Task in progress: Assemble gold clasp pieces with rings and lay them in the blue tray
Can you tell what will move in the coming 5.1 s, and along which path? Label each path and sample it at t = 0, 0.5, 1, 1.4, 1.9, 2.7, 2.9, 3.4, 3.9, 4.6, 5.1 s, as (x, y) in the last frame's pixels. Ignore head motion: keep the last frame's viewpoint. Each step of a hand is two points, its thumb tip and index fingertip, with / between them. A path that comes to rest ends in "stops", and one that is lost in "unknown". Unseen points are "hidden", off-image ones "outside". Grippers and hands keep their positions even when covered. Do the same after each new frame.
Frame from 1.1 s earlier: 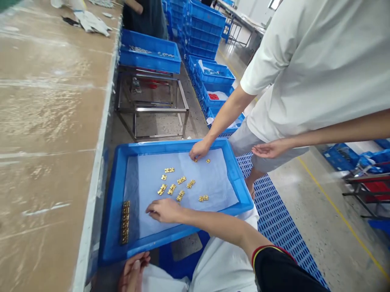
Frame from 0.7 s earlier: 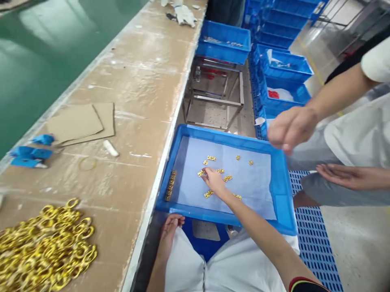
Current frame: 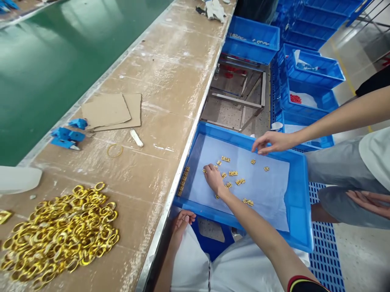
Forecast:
gold clasp piece: (205, 170) hidden hidden hidden (189, 167) stops
right hand: (206, 172)/(202, 170) (188, 166)/(187, 163) (193, 166)/(187, 163) (193, 166)/(187, 162) (192, 172)/(188, 165) (191, 179)/(188, 174) (188, 178)/(187, 174) (187, 182)/(186, 180) (187, 187)/(185, 185) (183, 191)/(182, 192) (186, 191)/(185, 193)

